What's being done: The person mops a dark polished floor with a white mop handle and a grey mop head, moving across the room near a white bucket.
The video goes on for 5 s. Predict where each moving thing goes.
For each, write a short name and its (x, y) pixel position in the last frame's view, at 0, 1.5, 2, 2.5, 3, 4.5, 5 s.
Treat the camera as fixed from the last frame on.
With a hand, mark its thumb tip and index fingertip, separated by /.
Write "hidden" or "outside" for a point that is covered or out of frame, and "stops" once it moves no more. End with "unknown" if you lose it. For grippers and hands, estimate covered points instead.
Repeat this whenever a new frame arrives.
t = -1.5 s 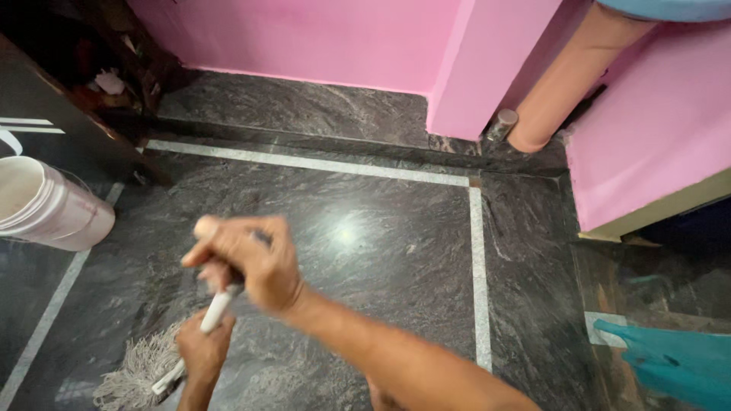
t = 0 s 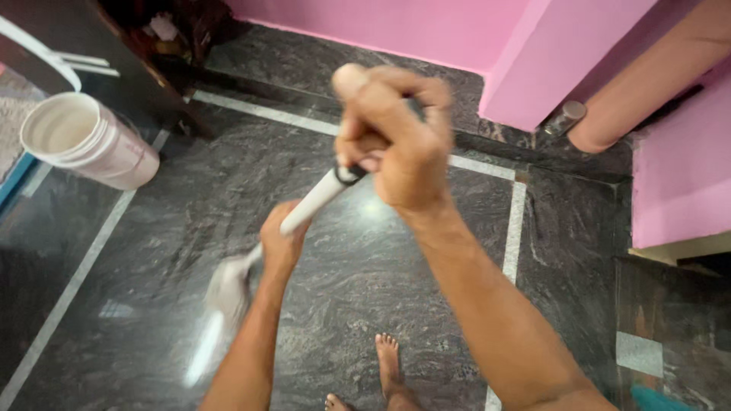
white-handled mop with grey string head: (286, 228) (178, 251) (136, 328) (188, 267) (214, 317) (288, 256) (349, 172)
left hand: (307, 220)/(303, 213) (225, 238)/(218, 239) (179, 298)/(174, 303) (221, 248)/(212, 236) (239, 303)/(225, 318) (296, 262)/(291, 268) (359, 181)/(349, 178)
right hand: (370, 110)/(358, 134) (228, 150)/(220, 191) (100, 211)/(119, 259) (178, 243)/(184, 286) (207, 203)/(214, 250) (357, 124)/(342, 159) (448, 124)/(424, 162)

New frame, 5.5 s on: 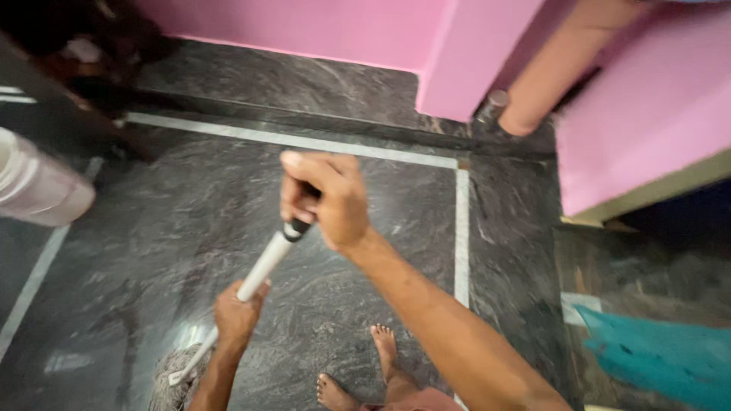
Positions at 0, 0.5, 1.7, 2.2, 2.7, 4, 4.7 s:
white-handled mop with grey string head: (243, 295) (254, 218) (363, 220) (314, 225) (329, 186) (336, 158) (394, 232)
left hand: (267, 280)/(258, 284) (272, 215)/(274, 214) (365, 198)/(362, 208) (380, 194)/(370, 197) (333, 158)/(326, 169) (341, 181)/(335, 173) (377, 219)/(373, 213)
right hand: (292, 155)/(289, 198) (285, 218)/(280, 261) (436, 176)/(406, 204) (367, 265)/(336, 286) (326, 126)/(319, 167) (371, 144)/(343, 153) (588, 129)/(547, 163)

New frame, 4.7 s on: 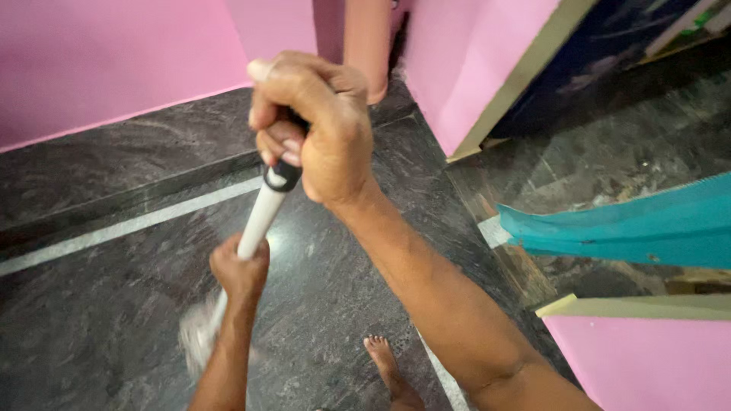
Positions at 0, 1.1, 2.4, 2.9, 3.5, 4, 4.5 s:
white-handled mop with grey string head: (246, 251) (244, 318) outside (187, 284) outside (238, 285) (184, 359)
left hand: (261, 242)/(256, 238) (265, 306)/(262, 310) outside/(207, 409) (221, 269)/(211, 263) outside (269, 277)/(264, 279) (219, 342)/(212, 348)
right hand: (278, 86)/(274, 130) (282, 171)/(283, 198) (140, 339)/(155, 388) (161, 257)/(177, 300) (131, 358)/(132, 387) (281, 188)/(284, 243) (174, 205)/(184, 249)

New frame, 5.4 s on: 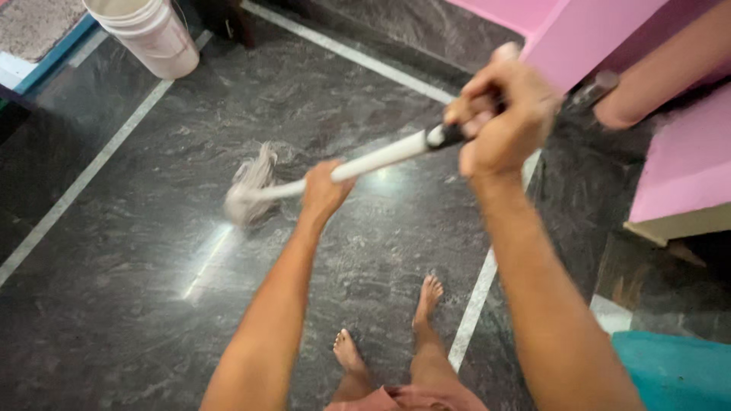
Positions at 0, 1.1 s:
white-handled mop with grey string head: (336, 175) (314, 195)
left hand: (353, 177)/(348, 176) (321, 200)/(318, 200)
right hand: (509, 65)/(481, 96) (428, 132)/(405, 158)

